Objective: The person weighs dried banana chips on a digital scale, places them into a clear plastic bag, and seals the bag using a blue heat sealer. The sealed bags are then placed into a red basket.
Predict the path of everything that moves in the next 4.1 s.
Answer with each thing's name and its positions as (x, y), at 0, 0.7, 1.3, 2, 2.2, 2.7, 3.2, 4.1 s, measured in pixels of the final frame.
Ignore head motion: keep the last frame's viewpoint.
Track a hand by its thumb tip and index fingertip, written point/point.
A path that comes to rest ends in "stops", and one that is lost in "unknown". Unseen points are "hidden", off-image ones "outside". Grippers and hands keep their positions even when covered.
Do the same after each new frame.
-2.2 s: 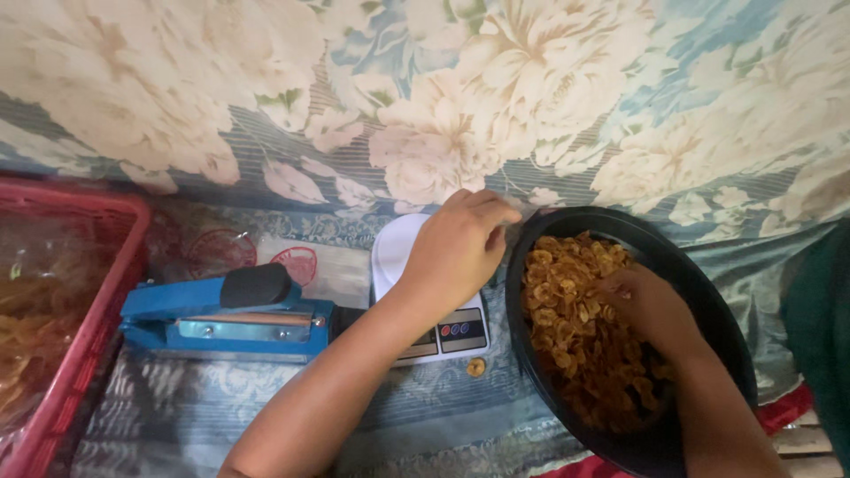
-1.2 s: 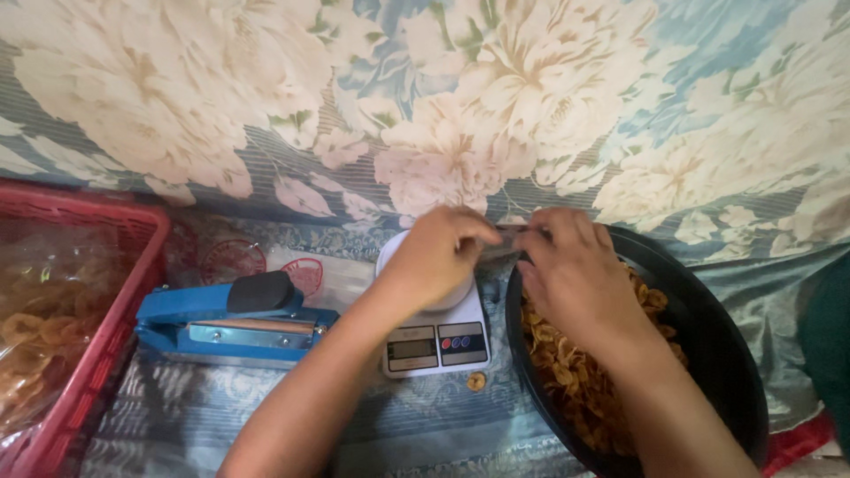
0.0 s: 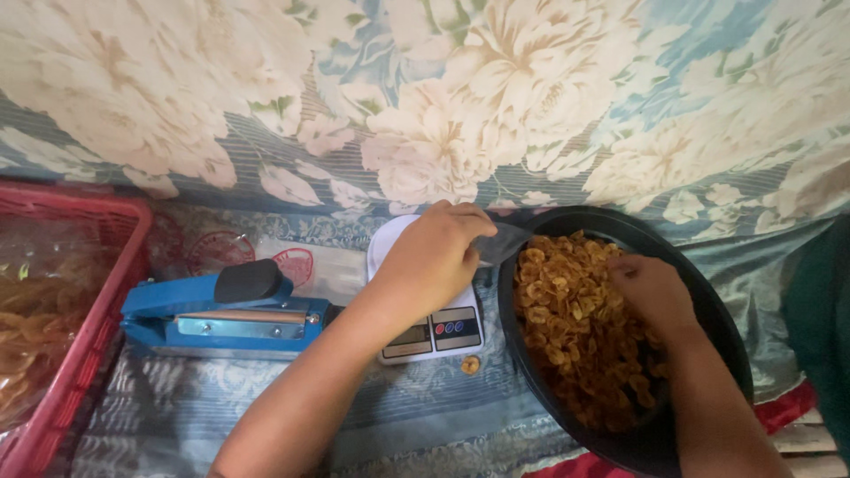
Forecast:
small clear plastic bag: (499, 244) (506, 241) (505, 253) (498, 242) (501, 241) (500, 248) (514, 261) (507, 257)
left hand: (470, 252)/(491, 236) (478, 251)/(494, 235) (479, 256)/(496, 240) (469, 244)/(486, 224) (472, 244)/(487, 227) (473, 250)/(489, 233) (489, 262)/(504, 242) (481, 260)/(496, 241)
right hand: (614, 271)/(615, 264) (568, 228)/(559, 210) (606, 237)/(601, 227) (607, 257)/(608, 241) (606, 263)/(608, 257) (601, 267)/(606, 263) (617, 236)/(616, 225) (604, 244)/(600, 236)

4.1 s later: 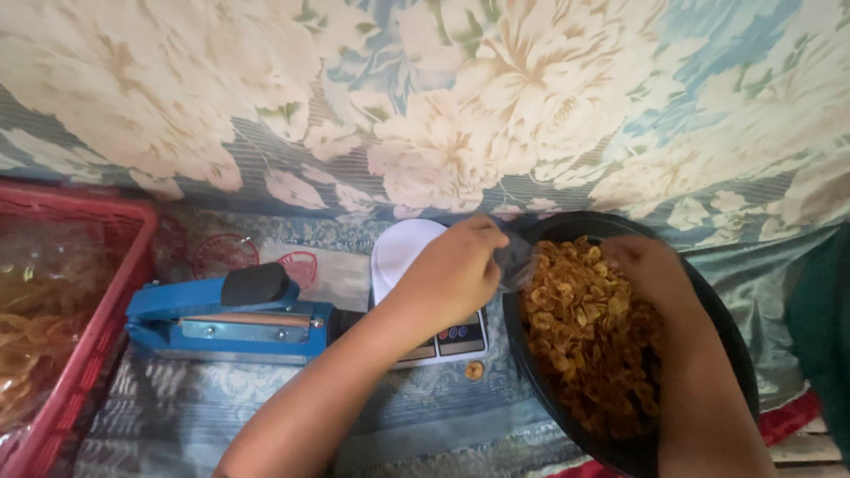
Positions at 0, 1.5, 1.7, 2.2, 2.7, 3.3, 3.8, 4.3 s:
small clear plastic bag: (514, 262) (517, 264) (507, 246) (514, 256) (510, 244) (525, 270) (524, 267) (517, 255)
left hand: (488, 264)/(503, 245) (499, 263)/(512, 249) (481, 253)/(494, 230) (492, 260)/(502, 241) (482, 252)/(494, 229) (500, 272)/(515, 249) (500, 269)/(515, 248) (495, 259)/(508, 237)
right hand: (608, 251)/(604, 242) (553, 256)/(550, 236) (587, 247)/(585, 231) (597, 257)/(598, 252) (576, 271)/(576, 260) (604, 260)/(603, 250) (604, 252)/(603, 236) (564, 283)/(555, 269)

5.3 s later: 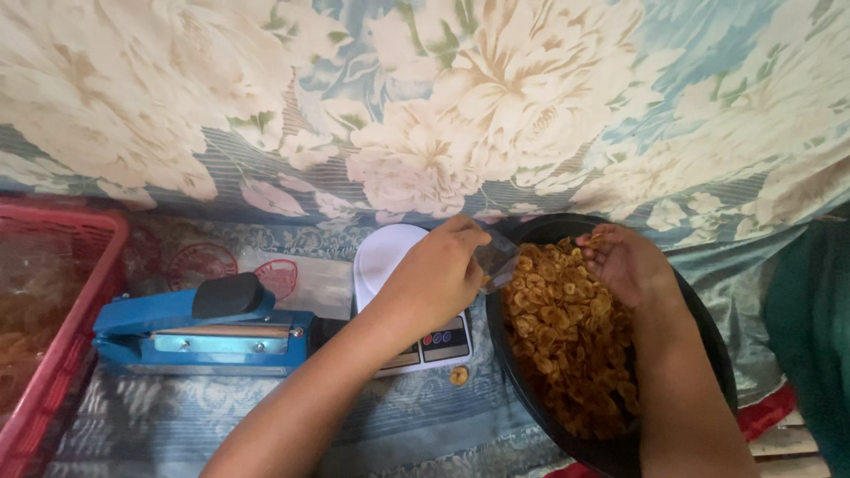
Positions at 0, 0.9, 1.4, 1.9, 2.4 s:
right hand: (606, 235)/(601, 233) (534, 254)/(537, 246) (538, 259)/(537, 245) (566, 249)/(569, 240) (534, 295)/(539, 283)

